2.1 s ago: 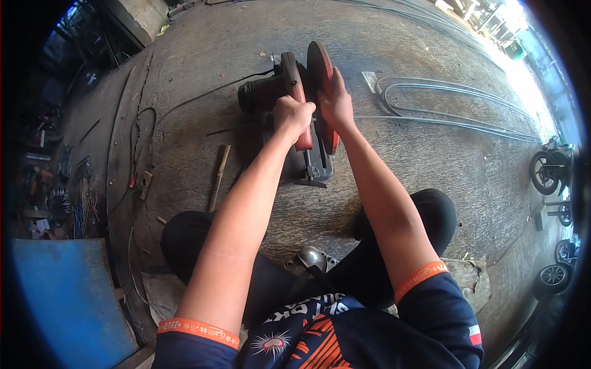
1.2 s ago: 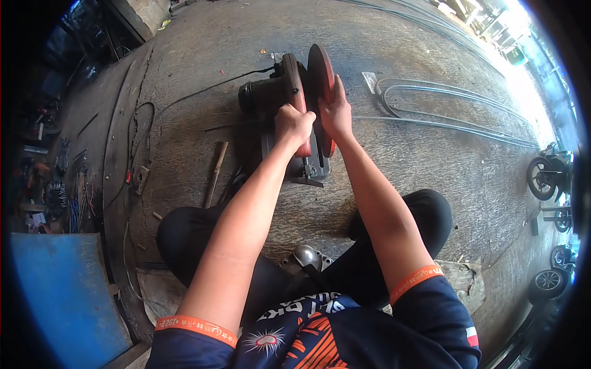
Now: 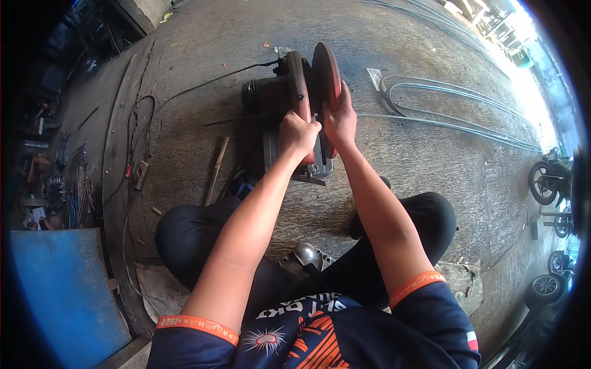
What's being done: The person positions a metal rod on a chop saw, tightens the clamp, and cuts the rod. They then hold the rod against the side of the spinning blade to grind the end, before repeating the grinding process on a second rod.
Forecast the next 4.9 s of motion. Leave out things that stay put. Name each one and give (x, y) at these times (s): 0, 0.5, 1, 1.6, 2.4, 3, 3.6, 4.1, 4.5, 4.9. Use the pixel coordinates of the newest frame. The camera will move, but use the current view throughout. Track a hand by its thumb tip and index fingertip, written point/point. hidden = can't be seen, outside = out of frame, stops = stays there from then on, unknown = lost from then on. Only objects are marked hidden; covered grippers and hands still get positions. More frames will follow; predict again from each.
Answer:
right hand: (328, 104)/(345, 83) (327, 104)/(344, 85) (327, 106)/(342, 88) (326, 109)/(341, 93) (326, 110)/(340, 95) stops

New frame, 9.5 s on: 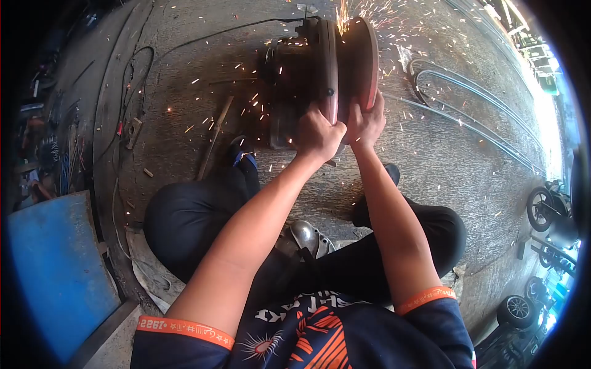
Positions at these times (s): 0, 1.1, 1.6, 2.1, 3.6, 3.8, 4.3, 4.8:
red chop saw head with handle and blade guard: (336, 65) (336, 67) (337, 66) (353, 41) (363, 49) (363, 49) (363, 50) (355, 32)
metal clamp screw crank handle: (331, 162) (331, 162) (331, 162) (319, 157) (321, 161) stops
left hand: (337, 122)/(329, 105) (337, 124)/(327, 111) (343, 132)/(325, 100) (367, 36)/(349, 27) (381, 28)/(371, 17) (380, 27)/(371, 18) (381, 25)/(374, 17) (248, 98)/(251, 99)
right hand: (356, 99)/(375, 86) (354, 101)/(375, 88) (367, 94)/(380, 84) (335, 165)/(318, 168) (267, 193)/(269, 189) (307, 168)/(323, 168) (333, 160)/(332, 159) (312, 175)/(315, 174)

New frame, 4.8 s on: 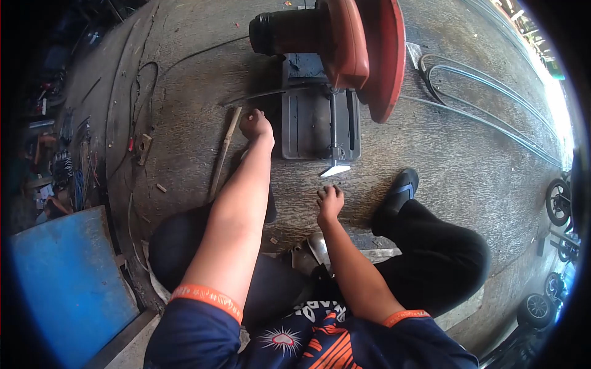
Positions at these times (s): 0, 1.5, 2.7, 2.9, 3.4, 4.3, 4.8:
red chop saw head with handle and blade guard: (356, 39) (356, 39) (356, 39) (356, 39) (356, 39) (369, 39) (365, 35)
short grey metal rod: (280, 91) (260, 39) (359, 26) (368, 32) (332, 24) (423, 148) (382, 149)
left hand: (255, 109)/(258, 110) (120, 60)/(139, 56) outside outside (221, 2)/(253, 4) (367, 10)/(343, 0) (371, 28)/(350, 15)
right hand: (327, 186)/(330, 185) (392, 72)/(359, 41) (497, 87)/(485, 73) (490, 87)/(477, 71) (467, 84)/(450, 72) (435, 152)/(430, 151) (398, 144)/(391, 150)

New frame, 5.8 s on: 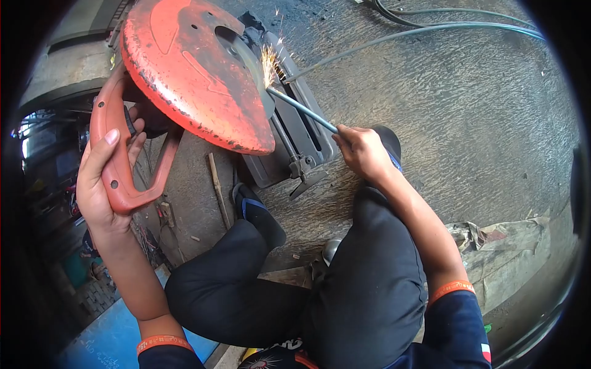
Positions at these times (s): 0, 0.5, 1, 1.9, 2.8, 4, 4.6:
short grey metal rod: (344, 136) (361, 123) (357, 122) (352, 135) (343, 134) stops
right hand: (337, 138)/(343, 139) (349, 123)/(349, 111) (343, 120)/(337, 108) (340, 133)/(339, 130) (329, 132)/(333, 135) (338, 134)/(334, 122) (341, 139)/(330, 115)

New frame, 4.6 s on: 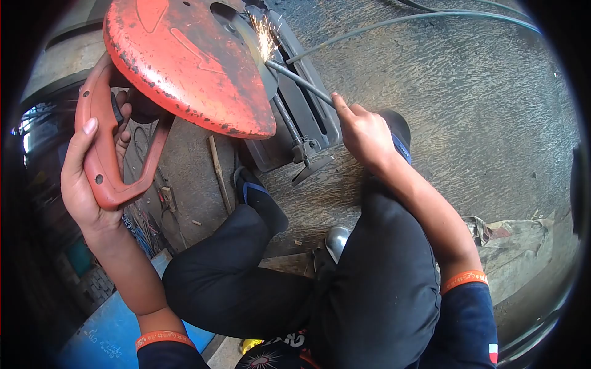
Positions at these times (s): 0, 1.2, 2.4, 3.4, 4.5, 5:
short grey metal rod: (351, 113) (350, 122) (349, 122) (351, 120) (344, 128) (349, 119)
left hand: (89, 121)/(108, 95) (95, 129)/(108, 100) stops
right hand: (348, 123)/(337, 96) (340, 124)/(338, 110) (341, 120)/(342, 121) (343, 112)/(336, 122) (330, 129)/(330, 117) (341, 113)/(340, 114)

